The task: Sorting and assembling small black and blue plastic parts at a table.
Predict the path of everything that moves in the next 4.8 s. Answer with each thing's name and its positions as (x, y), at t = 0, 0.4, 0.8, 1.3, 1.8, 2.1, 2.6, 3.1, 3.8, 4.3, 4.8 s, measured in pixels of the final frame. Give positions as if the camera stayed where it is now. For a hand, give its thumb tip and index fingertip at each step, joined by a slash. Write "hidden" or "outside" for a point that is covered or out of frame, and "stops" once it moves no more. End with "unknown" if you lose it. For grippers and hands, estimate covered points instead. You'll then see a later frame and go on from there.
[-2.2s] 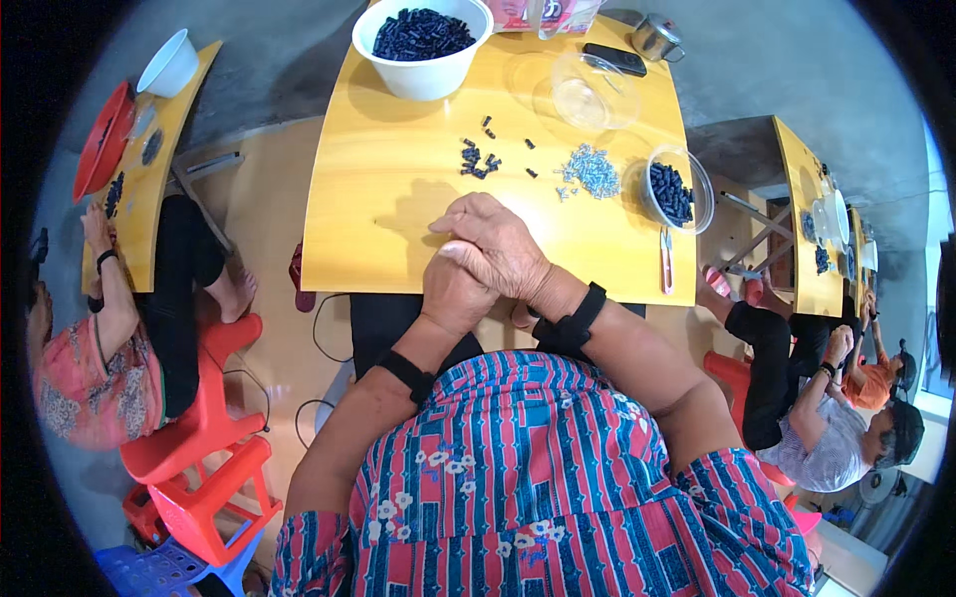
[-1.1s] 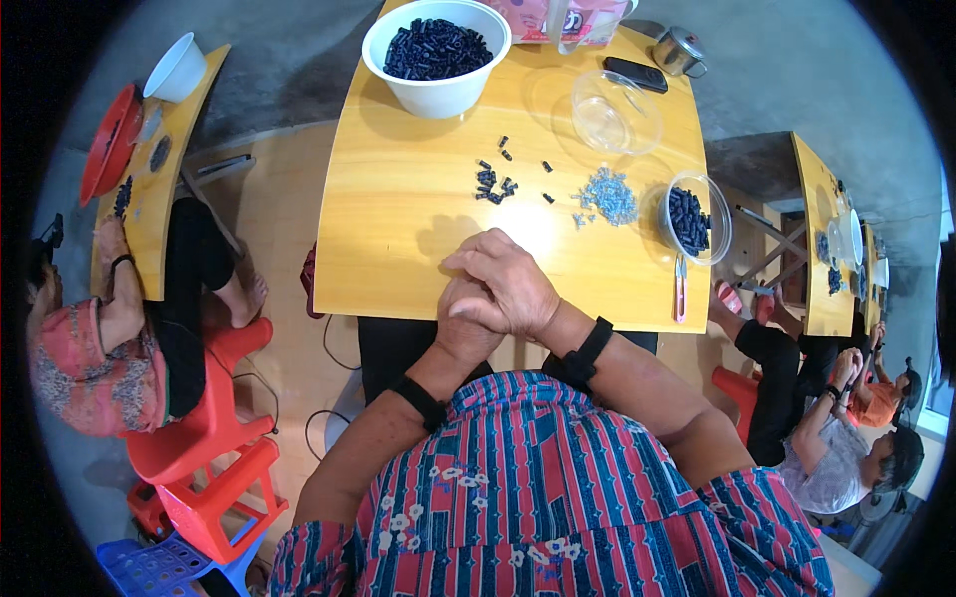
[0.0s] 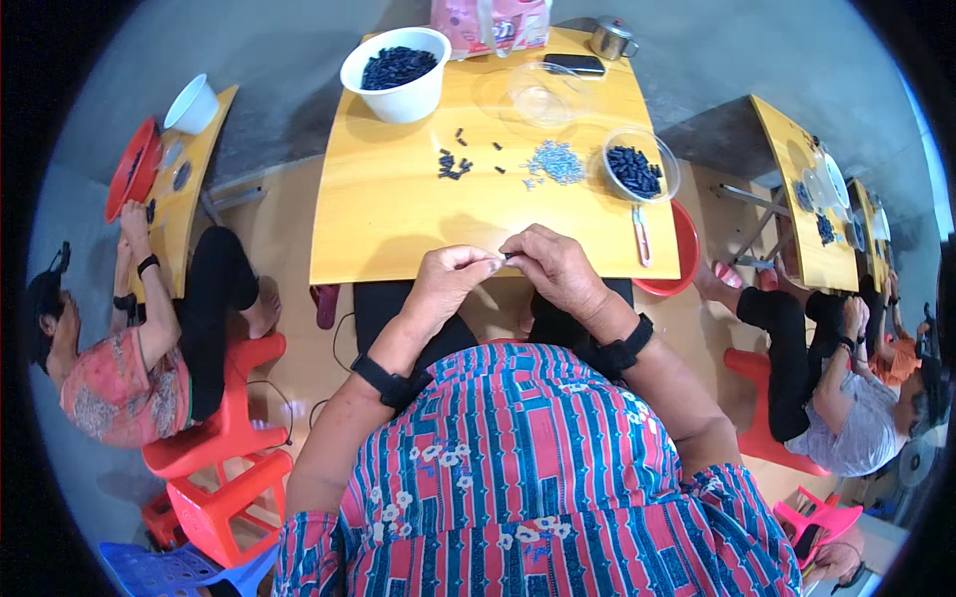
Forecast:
small black assembled plastic part: (505, 260) (510, 223) (499, 224) (652, 166) hidden hidden hidden hidden hidden hidden hidden
small bunch of black plastic parts: (454, 164) (454, 164) (454, 164) (454, 164) (454, 164) (446, 161) (444, 176) (443, 192) (449, 194) hidden hidden
left hand: (500, 265)/(503, 267) (501, 210)/(512, 219) (479, 213)/(493, 218) (441, 237)/(439, 218) (445, 230)/(415, 175) (451, 228)/(418, 168) (459, 230)/(419, 156) (473, 235)/(452, 163) (473, 208)/(463, 184) (449, 205)/(443, 194) (438, 214)/(432, 208)
right hand: (512, 266)/(505, 248) (512, 219)/(506, 220) (503, 227)/(502, 225) (648, 170)/(650, 155) (470, 175)/(484, 125) (445, 179)/(452, 138) (435, 193)/(430, 181) (475, 140)/(456, 136) (473, 149)/(451, 153) (437, 192)/(428, 180) (386, 93)/(392, 74)

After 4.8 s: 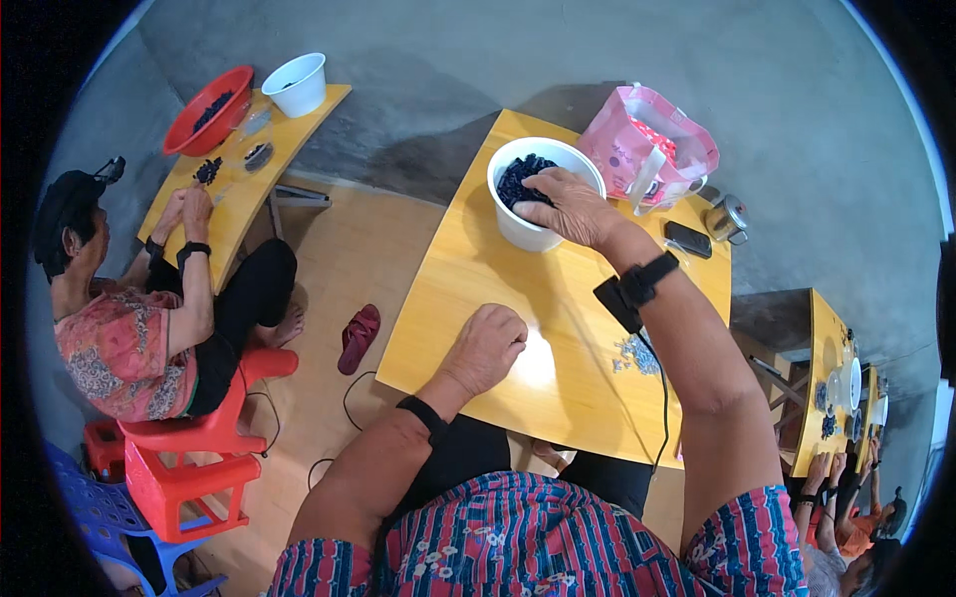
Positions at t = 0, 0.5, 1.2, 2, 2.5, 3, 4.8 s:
handful of black plastic sleeves: hidden hidden (516, 219) (573, 182) (601, 300) (561, 320) (555, 332)
left hand: (517, 347)/(515, 341) (519, 350)/(518, 342) (520, 347)/(517, 340) (515, 344)/(513, 340) (517, 341)/(521, 326) (533, 343)/(542, 302) (528, 339)/(536, 301)
right hand: (521, 212)/(527, 185) (497, 219)/(508, 228) (519, 235)/(511, 226) (549, 173)/(548, 176) (580, 287)/(581, 288) (544, 330)/(549, 318) (543, 333)/(552, 309)

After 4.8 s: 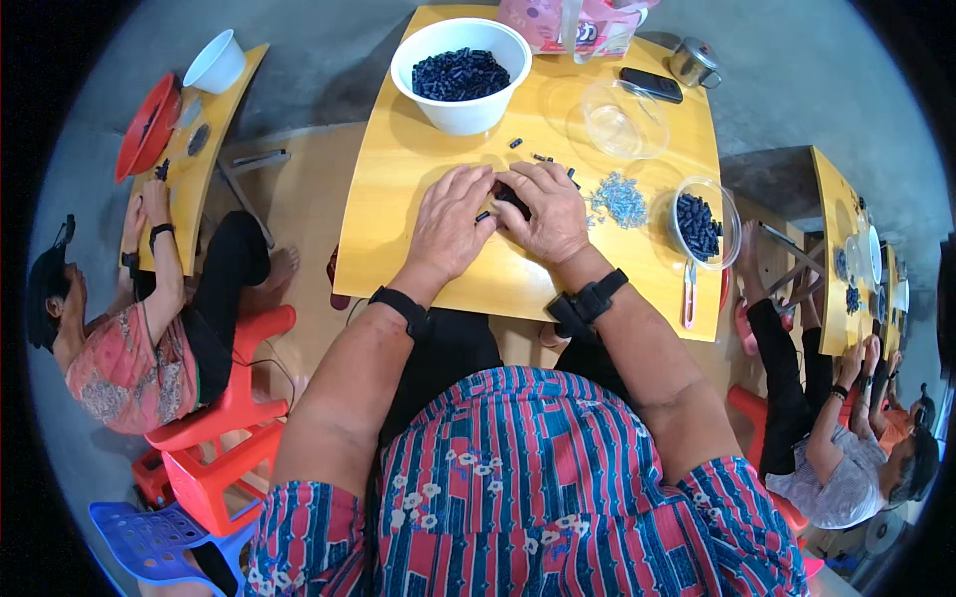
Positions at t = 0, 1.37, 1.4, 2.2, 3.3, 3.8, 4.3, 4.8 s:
handful of black plastic sleeves: (509, 199) (531, 201) stops
small black plastic insert: hidden hidden hidden (583, 259) (552, 320) (553, 320) (552, 316) (554, 292)
left hand: (493, 219)/(491, 176) (500, 225)/(498, 179) (501, 225)/(498, 179) (439, 201)/(439, 173) (550, 331)/(554, 321) (534, 313)/(549, 311) (543, 322)/(548, 317) (550, 301)/(550, 296)
right hand: (504, 207)/(506, 178) (502, 136)/(510, 129) (503, 136)/(510, 130) (581, 273)/(585, 257) (558, 337)/(562, 318) (554, 331)/(558, 316) (558, 323)/(557, 313) (588, 270)/(586, 261)

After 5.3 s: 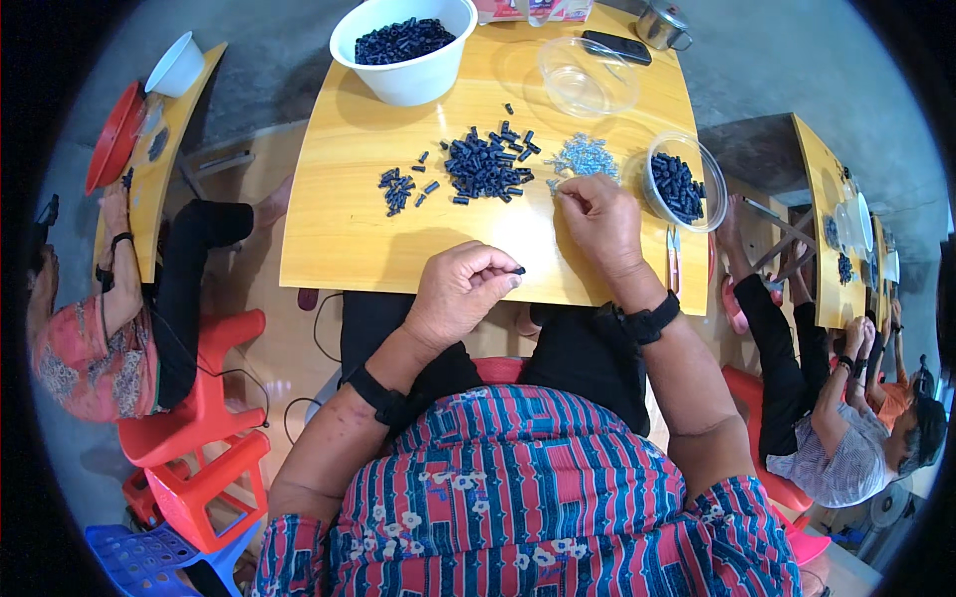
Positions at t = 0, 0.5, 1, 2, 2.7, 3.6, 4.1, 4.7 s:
small black plastic insert: (518, 270) (520, 269) (518, 262) (500, 230) (499, 232) (505, 240) (503, 236) (501, 244)
tiny translucent blue part: hidden (554, 189) (549, 215) (508, 233) (506, 235) (508, 235) (509, 236) hidden
left hand: (512, 281)/(513, 275) (513, 281)/(514, 275) (510, 272)/(511, 267) (499, 241)/(502, 238) (497, 241)/(500, 238) (503, 250)/(505, 244) stops
right hand: (566, 196)/(566, 195) (568, 196)/(565, 197) (560, 221)/(558, 218) (515, 238)/(512, 233) (512, 239)/(510, 231) (515, 240)/(510, 231) (513, 241)/(505, 230) (510, 259)/(501, 239)

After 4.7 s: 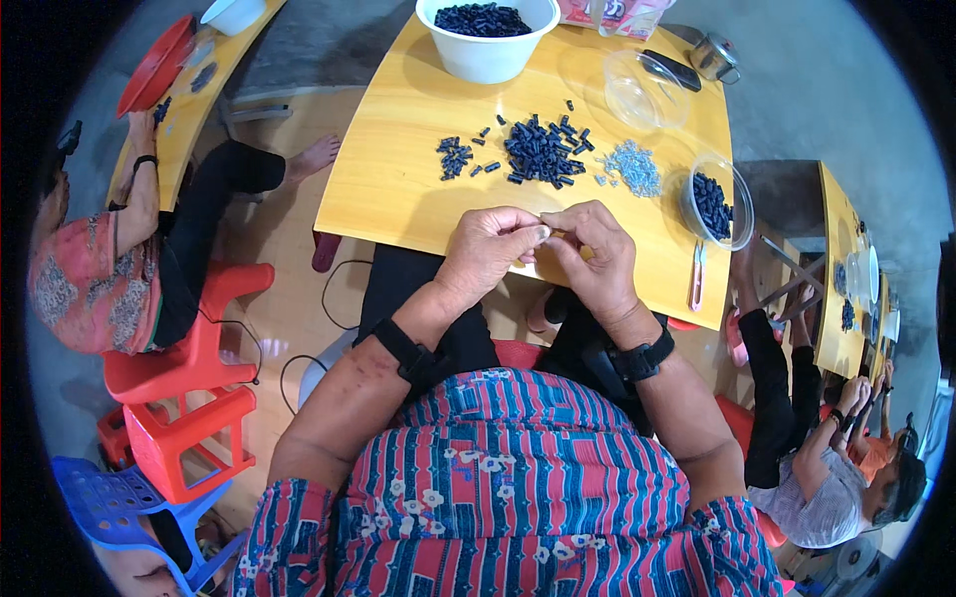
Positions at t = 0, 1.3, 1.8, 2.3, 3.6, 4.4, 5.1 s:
small black plastic insert: (544, 227) (505, 231) (504, 226) (533, 251) (532, 252) (534, 250) hidden
black plastic sleeve: hidden (482, 179) (518, 222) (548, 247) (537, 245) (536, 245) (540, 230)
left hand: (541, 232)/(545, 234) (501, 241)/(503, 239) (502, 235)/(505, 234) (529, 261)/(526, 259) (529, 258)/(532, 257) (534, 256)/(536, 253) (538, 238)/(542, 246)
right hand: (551, 243)/(547, 221) (499, 185)/(492, 177) (529, 227)/(531, 215) (559, 254)/(558, 239) (549, 245)/(533, 236) (542, 263)/(536, 240) (537, 253)/(540, 225)

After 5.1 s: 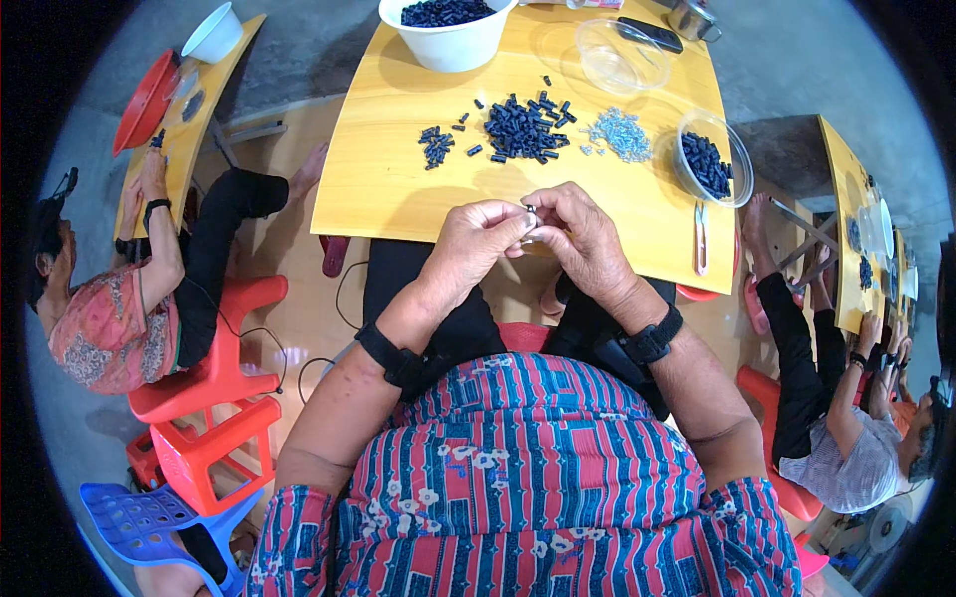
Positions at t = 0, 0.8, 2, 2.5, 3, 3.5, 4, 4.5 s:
black plastic sleeve: (530, 209) (526, 211) (533, 213) (675, 155) hidden hidden hidden hidden
black plastic sleeve: hidden hidden (496, 158) (496, 158) (496, 158) (498, 167) (506, 193) (527, 211)
left hand: (530, 217)/(535, 225) (526, 220)/(527, 228) (546, 230)/(534, 209) (528, 227)/(531, 187) (487, 220)/(485, 217) (489, 222)/(487, 221) (490, 218)/(486, 207) (516, 214)/(515, 214)
right hand: (531, 233)/(530, 204) (526, 234)/(526, 208) (539, 224)/(533, 203) (667, 167)/(679, 142) (572, 166)/(563, 153) (513, 169)/(513, 165) (519, 195)/(518, 185) (537, 214)/(537, 201)

